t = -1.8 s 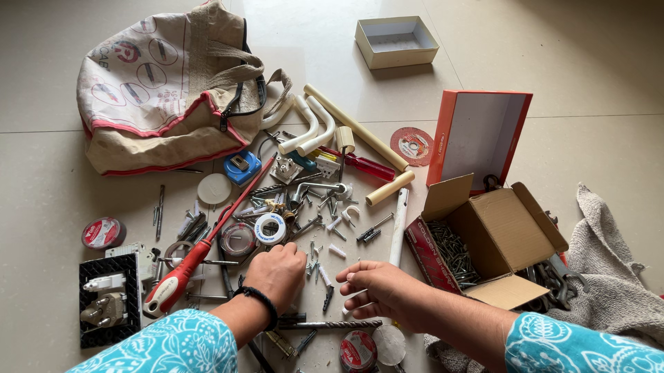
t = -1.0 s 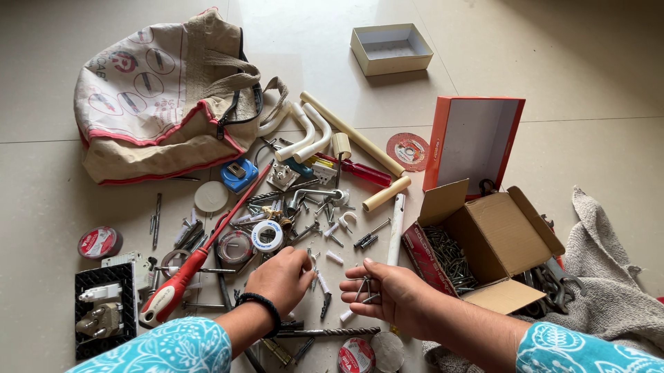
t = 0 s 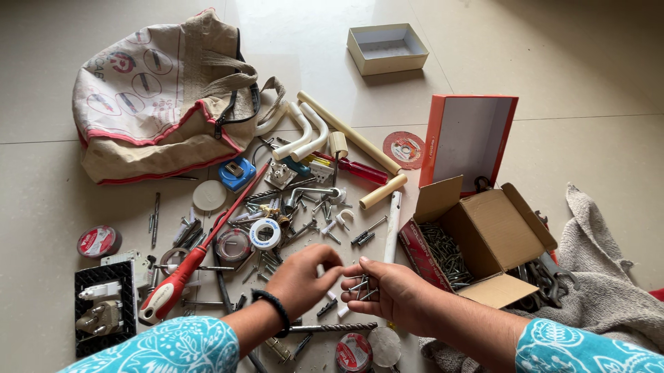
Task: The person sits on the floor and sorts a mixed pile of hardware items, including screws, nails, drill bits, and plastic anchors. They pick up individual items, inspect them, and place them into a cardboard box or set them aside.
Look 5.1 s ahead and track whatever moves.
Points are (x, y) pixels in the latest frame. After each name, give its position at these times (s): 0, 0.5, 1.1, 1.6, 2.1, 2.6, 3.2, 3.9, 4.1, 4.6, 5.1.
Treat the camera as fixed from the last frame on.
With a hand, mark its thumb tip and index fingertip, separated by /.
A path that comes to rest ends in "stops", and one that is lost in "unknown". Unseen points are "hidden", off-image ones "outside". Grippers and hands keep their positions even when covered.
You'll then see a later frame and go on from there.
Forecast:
handful of metal screws: (362, 288) (368, 285) (380, 289) (405, 270) (435, 249) (451, 262) (448, 264) (447, 264) (449, 259) hidden hidden
silver screw: hidden hidden hidden hidden (400, 275) (402, 276) (404, 276) (413, 233) (449, 242) hidden hidden
left hand: (341, 269)/(338, 267) (315, 294)/(305, 282) (381, 271)/(372, 261) (362, 261)/(358, 252) (362, 267)/(363, 260) (394, 276)/(398, 271) (387, 273)/(391, 270) (404, 247)/(394, 239) (447, 248)/(439, 244) (357, 226)/(354, 227) (317, 231)/(317, 232)
right hand: (365, 258)/(347, 275) (370, 257)/(354, 272) (372, 265)/(360, 270) (403, 244)/(389, 253) (439, 220)/(418, 234) (455, 236)/(435, 245) (449, 239)/(430, 247) (453, 236)/(431, 247) (457, 231)/(440, 243) (461, 211)/(440, 214) (392, 213)/(374, 216)

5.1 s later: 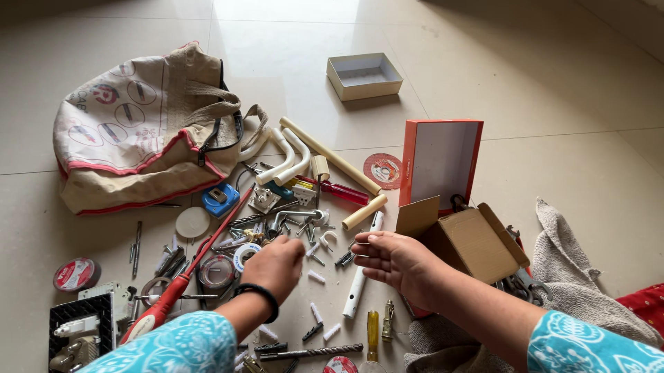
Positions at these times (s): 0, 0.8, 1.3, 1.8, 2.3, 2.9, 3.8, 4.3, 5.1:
small bunch of screws and nails: hidden (360, 260) (363, 284) (360, 292) (355, 294) (351, 293) (357, 291) (346, 294) (350, 297)
left hand: (300, 256)/(300, 256) (345, 259)/(344, 260) (289, 278)/(278, 273) (292, 285)/(284, 277) (291, 297)/(283, 290) (304, 308)/(291, 299) (270, 296)/(265, 287) (283, 293)/(283, 290) (269, 302)/(275, 295)
right hand: (372, 236)/(356, 239) (367, 243)/(351, 254) (354, 270)/(342, 266) (349, 275)/(338, 275) (344, 279)/(333, 279) (339, 280)/(330, 280) (349, 271)/(336, 276) (342, 273)/(331, 283) (343, 274)/(328, 277)

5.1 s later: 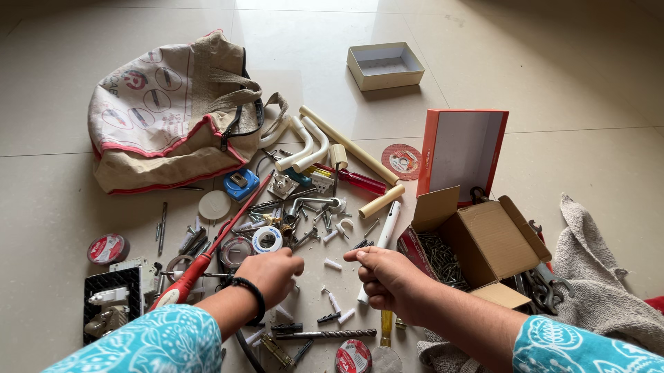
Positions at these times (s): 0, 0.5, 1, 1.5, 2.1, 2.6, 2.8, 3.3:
small bunch of screws and nails: (369, 278) (371, 280) (353, 265) (369, 265) (455, 243) hidden hidden hidden
left hand: (290, 280)/(295, 274) (326, 258)/(327, 255) (341, 252)/(341, 249) (287, 257)/(288, 254) (333, 254)/(332, 255) (310, 224)/(309, 224) (293, 225)/(292, 224) (257, 282)/(268, 274)
right hand: (362, 256)/(348, 259) (364, 261)/(350, 260) (357, 241)/(348, 265) (369, 232)/(352, 259) (457, 216)/(439, 232) (422, 220)/(407, 224) (395, 222)/(382, 226) (370, 250)/(360, 256)

